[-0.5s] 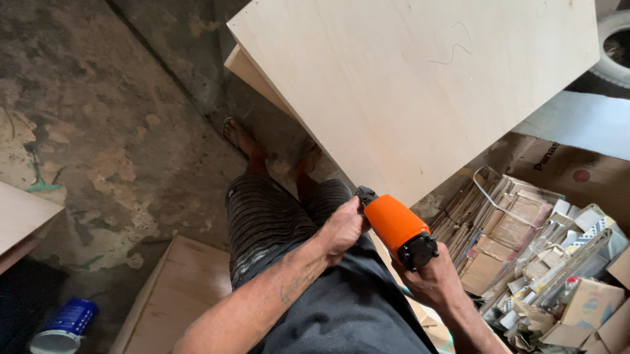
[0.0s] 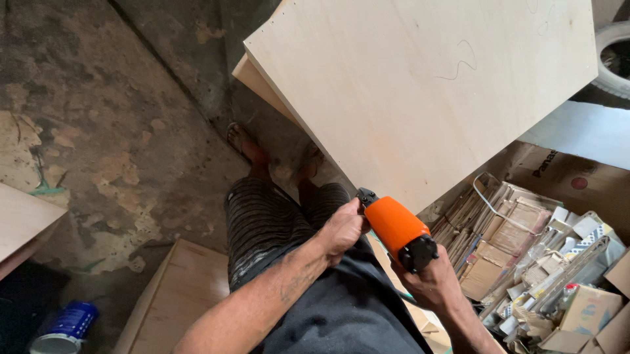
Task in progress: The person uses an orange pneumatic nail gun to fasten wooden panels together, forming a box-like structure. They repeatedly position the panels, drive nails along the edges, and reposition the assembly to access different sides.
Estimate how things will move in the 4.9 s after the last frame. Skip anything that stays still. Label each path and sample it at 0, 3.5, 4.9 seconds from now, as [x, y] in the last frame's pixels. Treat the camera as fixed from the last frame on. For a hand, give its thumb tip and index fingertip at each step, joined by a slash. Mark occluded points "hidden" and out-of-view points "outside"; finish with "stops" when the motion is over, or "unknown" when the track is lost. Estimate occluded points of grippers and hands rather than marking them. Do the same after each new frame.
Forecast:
left hand: [372, 226]/[377, 213] [232, 148]/[226, 145] unknown

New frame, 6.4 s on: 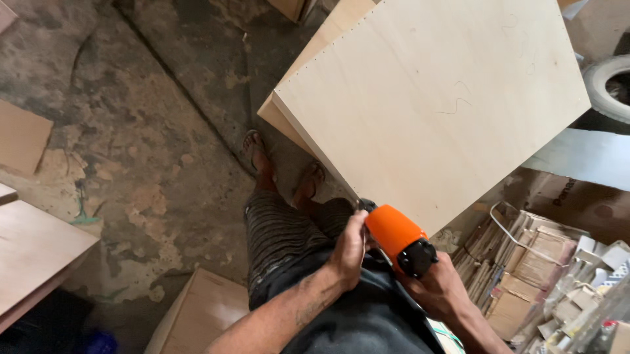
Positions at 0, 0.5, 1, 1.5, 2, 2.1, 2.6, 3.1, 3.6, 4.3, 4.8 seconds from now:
orange pneumatic nail gun: [396, 234] [384, 215] [381, 210] [376, 202] [368, 193] [368, 192] [360, 182] [353, 175] [346, 167] [337, 152] [331, 146]
left hand: [361, 213]/[379, 218] [353, 199]/[373, 195] [349, 187]/[369, 188] [342, 181]/[362, 182] [336, 173]/[356, 171] [336, 171]/[355, 170] [328, 157]/[344, 161] [319, 154]/[339, 156] [315, 145]/[336, 153] [301, 126]/[322, 137] [294, 123]/[314, 137]
right hand: [399, 269]/[405, 271] [380, 249]/[383, 248] [381, 243]/[382, 237] [376, 235]/[378, 229] [365, 226]/[369, 221] [363, 224]/[367, 220] [354, 214]/[360, 210] [346, 204]/[353, 201] [338, 195]/[346, 193] [328, 183]/[334, 179] [322, 175]/[327, 168]

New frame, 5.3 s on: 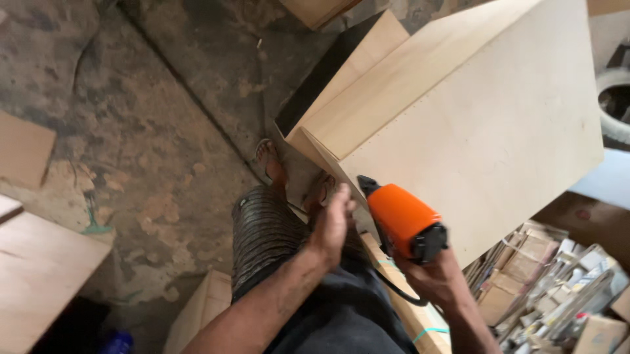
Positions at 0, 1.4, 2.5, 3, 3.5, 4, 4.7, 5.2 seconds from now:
orange pneumatic nail gun: [404, 219] outside hidden hidden hidden [581, 316] [591, 328] [590, 334]
large plywood box with pencil marks: [471, 140] [451, 93] [441, 145] [332, 173] [502, 169] [488, 195] stops
left hand: [342, 187]/[354, 188] [395, 248]/[447, 233] [335, 176]/[322, 160] [398, 208]/[368, 172] [484, 274]/[470, 218] [500, 343]/[508, 308] outside/[516, 322] outside
right hand: [396, 250]/[400, 243] outside unknown

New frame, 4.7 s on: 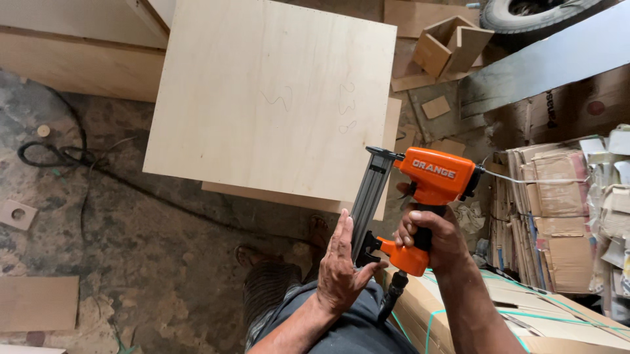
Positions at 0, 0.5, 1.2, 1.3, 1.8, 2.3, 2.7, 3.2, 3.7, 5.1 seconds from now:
orange pneumatic nail gun: [428, 184] [451, 194] [407, 219] [404, 220] [397, 214] [396, 213] [390, 212] [382, 211] [373, 209] [349, 206]
left hand: [388, 264]/[350, 221] [409, 329]/[400, 251] [391, 242]/[386, 210] [386, 240]/[383, 209] [392, 236]/[379, 201] [389, 234]/[379, 202] [387, 235]/[376, 202] [382, 235]/[373, 203] [369, 234]/[363, 203] [344, 231]/[341, 203]
right hand: [414, 218]/[398, 188] [440, 224]/[450, 239] [425, 252]/[414, 233] [427, 251]/[425, 248] [419, 241]/[425, 237] [421, 240]/[427, 235] [404, 237]/[414, 231] [390, 231]/[400, 227] [384, 230]/[394, 225] [358, 225]/[363, 222]

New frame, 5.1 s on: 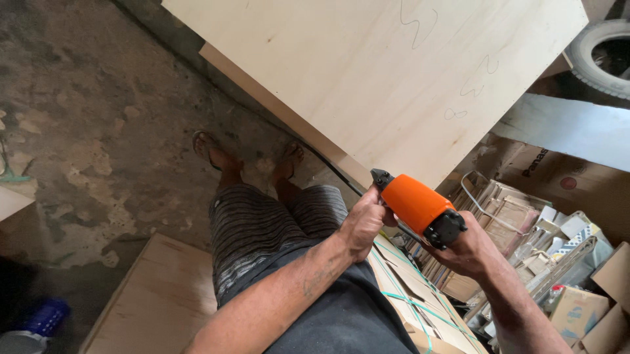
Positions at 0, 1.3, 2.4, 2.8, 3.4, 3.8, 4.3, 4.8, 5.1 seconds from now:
orange pneumatic nail gun: [416, 206] [465, 198] [527, 244] [528, 245] [398, 201] [392, 187] stops
left hand: [394, 227]/[402, 192] [420, 267]/[384, 184] [443, 346]/[454, 276] outside/[459, 288] [384, 220]/[384, 180] [367, 205]/[375, 159] [370, 203]/[380, 165] stops
right hand: [420, 236]/[427, 236] [434, 232]/[432, 219] [494, 282]/[473, 236] [490, 285]/[467, 240] [413, 245]/[416, 240] [402, 227]/[405, 222] [403, 222]/[406, 217] stops

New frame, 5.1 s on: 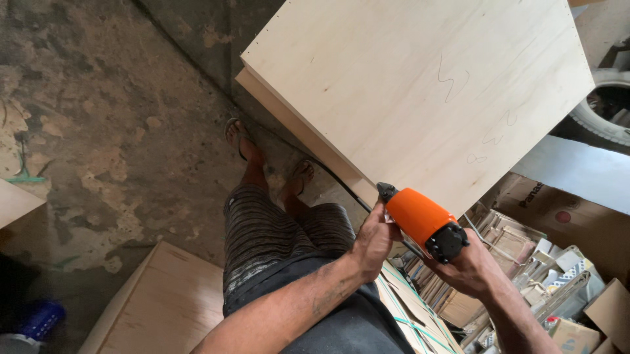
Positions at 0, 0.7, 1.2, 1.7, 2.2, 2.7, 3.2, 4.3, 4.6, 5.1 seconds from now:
orange pneumatic nail gun: [420, 219] [409, 206] [404, 198] [398, 192] [392, 185] [383, 177] [371, 164] [466, 180] [520, 205] [498, 350]
left hand: [402, 241]/[411, 203] [387, 231]/[395, 190] [379, 219]/[388, 181] [372, 219]/[383, 182] [361, 210]/[374, 182] [351, 199]/[363, 174] [334, 187]/[349, 158] [398, 262]/[353, 191] [415, 288]/[380, 207] unknown
right hand: [426, 256]/[427, 247] [415, 245]/[415, 233] [409, 238]/[410, 224] [404, 233]/[404, 217] [398, 228]/[398, 210] [390, 222]/[390, 202] [381, 213]/[381, 191] [440, 227]/[421, 186] [491, 246]/[472, 199] outside/[478, 328]

